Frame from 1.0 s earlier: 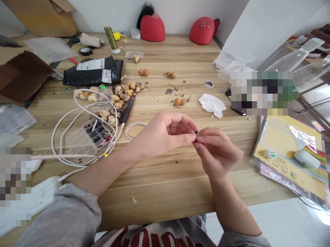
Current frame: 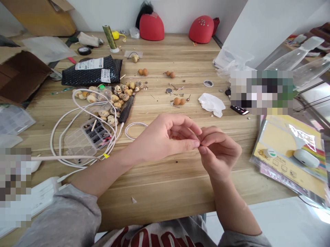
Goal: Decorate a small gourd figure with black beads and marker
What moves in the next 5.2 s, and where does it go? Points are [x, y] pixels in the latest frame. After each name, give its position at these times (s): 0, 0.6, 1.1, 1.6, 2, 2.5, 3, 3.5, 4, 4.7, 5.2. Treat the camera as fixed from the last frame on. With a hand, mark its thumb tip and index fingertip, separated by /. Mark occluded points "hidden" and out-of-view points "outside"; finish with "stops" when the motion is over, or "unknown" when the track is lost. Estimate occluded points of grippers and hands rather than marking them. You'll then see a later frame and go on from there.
left hand: [201, 146]/[200, 136] [198, 143]/[197, 136] [203, 146]/[199, 139] [202, 143]/[199, 136] [204, 151]/[199, 138] [205, 154]/[197, 142] [209, 157]/[196, 149] [205, 153]/[205, 151] [204, 155]/[206, 153] [209, 157]/[203, 149] [212, 152]/[208, 147]
right hand: [197, 147]/[202, 149] [193, 146]/[199, 145] [196, 148]/[201, 148] [200, 147]/[204, 147] [202, 151]/[206, 150] [201, 155]/[204, 152] [202, 155]/[203, 153] [200, 159]/[200, 157] [201, 155]/[202, 155] [201, 157]/[202, 155] [214, 152]/[214, 153]

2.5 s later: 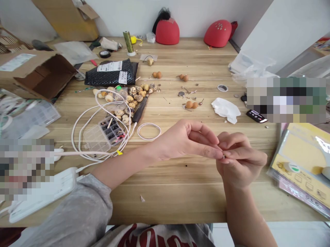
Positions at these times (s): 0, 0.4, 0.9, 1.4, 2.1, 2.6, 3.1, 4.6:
small pale gourd figure: [188, 142] [188, 142] [188, 142] [188, 142] [188, 142] [188, 142] [188, 142] [188, 133]
tiny black bead: [224, 156] hidden hidden hidden hidden hidden hidden [192, 133]
left hand: [226, 161]/[215, 147] [230, 163]/[215, 154] [226, 159]/[225, 158] [225, 161]/[227, 159] [230, 164]/[223, 155] [234, 159]/[228, 154] [199, 148]/[199, 130] [190, 134]/[192, 129]
right hand: [220, 161]/[223, 158] [221, 161]/[222, 159] [218, 165]/[217, 162] [220, 161]/[219, 161] [220, 163]/[221, 161] [235, 159]/[234, 161] [236, 158]/[233, 158] [193, 135]/[194, 134]

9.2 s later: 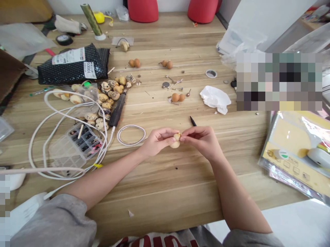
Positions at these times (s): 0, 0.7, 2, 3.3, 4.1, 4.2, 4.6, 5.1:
right hand: [179, 141]/[181, 138] [183, 135]/[180, 137] [179, 139]/[180, 138] [178, 137]/[178, 135] [178, 138]/[179, 137] stops

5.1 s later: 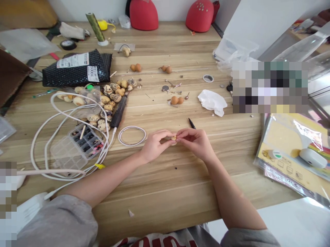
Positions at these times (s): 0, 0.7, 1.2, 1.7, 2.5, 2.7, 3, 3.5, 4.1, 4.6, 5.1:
thin white tape roll: [132, 137] [132, 137] [132, 137] [132, 137] [132, 137] [137, 136] [145, 136] [156, 170] [156, 150] [154, 145] [158, 150]
left hand: [176, 142]/[177, 138] [175, 140]/[176, 132] [176, 140]/[177, 135] [175, 140]/[177, 133] [170, 137]/[172, 131] [145, 142]/[144, 139] [144, 143]/[141, 146] [158, 193]/[156, 190] [169, 170]/[172, 161] [166, 163]/[167, 159] [172, 164]/[173, 162]
right hand: [176, 140]/[177, 141] [178, 138]/[177, 135] [176, 139]/[177, 138] [187, 145]/[187, 146] [179, 166]/[174, 171] [180, 166]/[174, 171] [174, 164]/[169, 170] [188, 164]/[195, 171] [183, 165]/[182, 161] [180, 164]/[177, 164] [183, 163]/[179, 168]

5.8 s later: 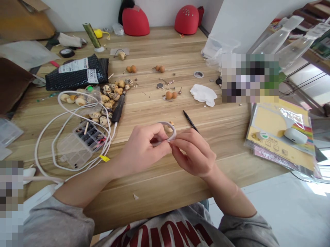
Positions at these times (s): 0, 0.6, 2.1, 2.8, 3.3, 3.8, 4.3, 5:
thin white tape roll: [163, 133] [170, 141] [173, 159] [168, 154] [153, 118] [137, 122] [123, 125] [123, 125]
small piece of white tape: hidden hidden hidden hidden [187, 139] [183, 124] [172, 126] [175, 138]
left hand: [167, 144]/[164, 147] [170, 146]/[166, 148] [176, 161]/[167, 163] [174, 155]/[168, 156] [157, 125]/[154, 126] unknown
right hand: [173, 146]/[168, 146] [176, 148]/[171, 153] [179, 167]/[178, 174] [180, 159]/[175, 164] [193, 151]/[190, 153] [187, 128]/[187, 127] [178, 133]/[178, 128] [181, 136]/[183, 127]

